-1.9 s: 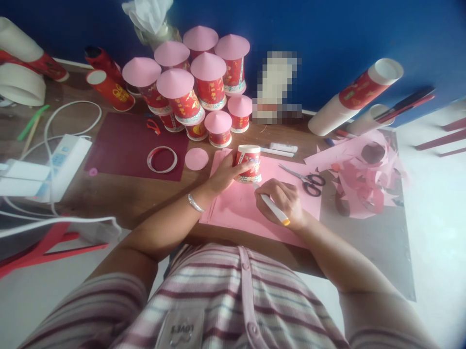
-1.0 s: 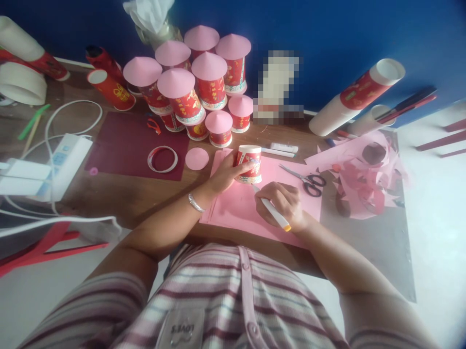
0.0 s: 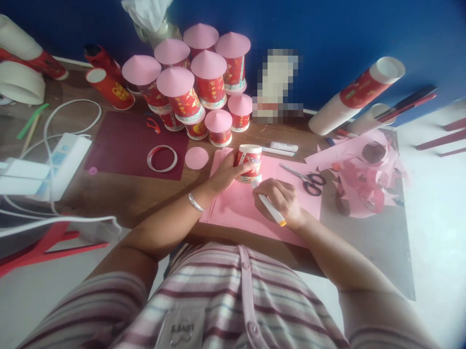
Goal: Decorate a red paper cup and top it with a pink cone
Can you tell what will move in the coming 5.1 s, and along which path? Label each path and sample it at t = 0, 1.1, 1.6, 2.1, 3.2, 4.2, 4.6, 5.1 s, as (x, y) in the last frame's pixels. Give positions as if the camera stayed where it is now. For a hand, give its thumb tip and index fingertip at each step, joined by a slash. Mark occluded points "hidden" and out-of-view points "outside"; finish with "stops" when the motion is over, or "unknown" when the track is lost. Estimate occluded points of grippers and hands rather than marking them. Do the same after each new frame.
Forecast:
red patterned paper cup: (249, 164) (245, 157) (249, 158) (248, 160) (259, 151) (250, 153) (248, 149) (244, 153)
white craft knife with orange end: (269, 207) (276, 198) (276, 185) (270, 192) (279, 179) (318, 150) (300, 138) (292, 147)
left hand: (256, 162)/(255, 156) (243, 151)/(246, 151) (244, 152)/(249, 149) (240, 150)/(241, 148) (250, 157)/(257, 148) (250, 157)/(252, 148) (238, 144)/(250, 144) (243, 148)/(249, 147)
right hand: (260, 192)/(256, 197) (265, 189)/(259, 187) (266, 177)/(261, 177) (265, 182)/(256, 181) (272, 171)/(268, 173) (317, 133)/(307, 139) (304, 122)/(284, 128) (286, 136)/(283, 142)

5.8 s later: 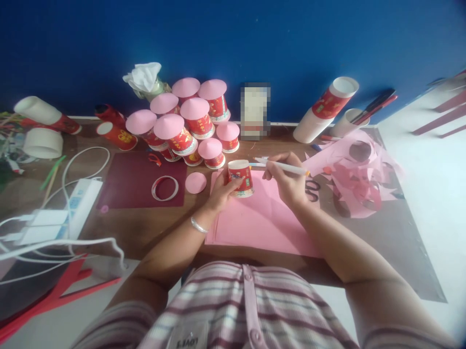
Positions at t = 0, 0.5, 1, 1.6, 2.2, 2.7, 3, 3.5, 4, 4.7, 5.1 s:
white craft knife with orange end: (284, 167) (263, 196) (260, 197) (266, 196) (270, 191) (272, 190) (273, 192) (274, 194) (254, 208) stops
left hand: (242, 178)/(243, 171) (247, 184)/(243, 172) (249, 187)/(242, 173) (246, 183)/(243, 170) (241, 180)/(243, 173) (239, 179)/(245, 173) (238, 178)/(242, 172) (240, 181)/(243, 171) (245, 187)/(245, 173) stops
right hand: (268, 162)/(273, 164) (249, 187)/(248, 188) (248, 188)/(246, 189) (253, 185)/(250, 187) (256, 181)/(255, 183) (258, 179)/(256, 182) (256, 182)/(257, 185) (259, 184)/(258, 186) (247, 196)/(242, 199) (247, 193)/(241, 194) (245, 195)/(243, 197)

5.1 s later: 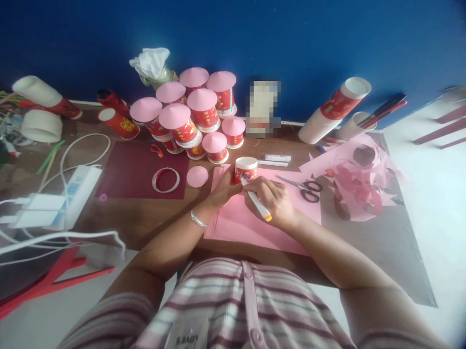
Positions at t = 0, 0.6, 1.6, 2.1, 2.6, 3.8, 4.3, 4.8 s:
white craft knife with orange end: (256, 201) (258, 201) (267, 196) (269, 194) (278, 192) (278, 195) (266, 198) (273, 200)
left hand: (252, 185)/(249, 169) (250, 182)/(249, 168) (245, 177)/(244, 170) (242, 177)/(245, 170) (239, 177)/(245, 168) (241, 177)/(247, 167) (244, 176)/(242, 169) (247, 178)/(245, 168)
right hand: (249, 191)/(246, 193) (249, 191)/(247, 193) (259, 185)/(255, 187) (260, 184)/(257, 186) (262, 180)/(262, 184) (263, 182)/(260, 185) (251, 188)/(249, 186) (255, 188)/(255, 185)

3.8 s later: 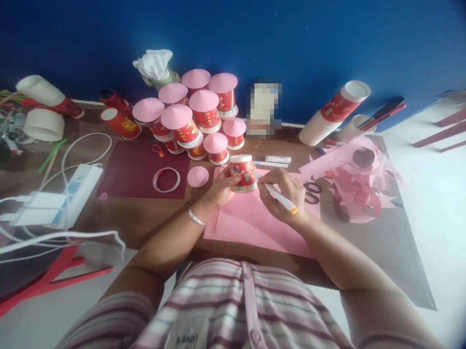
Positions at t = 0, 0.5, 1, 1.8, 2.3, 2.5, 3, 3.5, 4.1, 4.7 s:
white craft knife with orange end: (278, 196) (266, 199) (273, 200) (281, 182) (275, 195) (274, 195) (274, 193) (273, 192) (269, 197) (272, 198)
left hand: (242, 178)/(248, 168) (244, 177)/(242, 170) (248, 178)/(246, 168) (250, 177)/(248, 168) (248, 177)/(248, 169) (248, 178)/(248, 169) (250, 181)/(248, 169) stops
right hand: (263, 183)/(261, 186) (252, 188)/(250, 187) (255, 188)/(256, 186) (269, 178)/(268, 171) (264, 188)/(263, 184) (263, 188)/(261, 184) (263, 185)/(262, 183) (263, 183)/(261, 181) (259, 190)/(257, 188) (261, 190)/(258, 188)

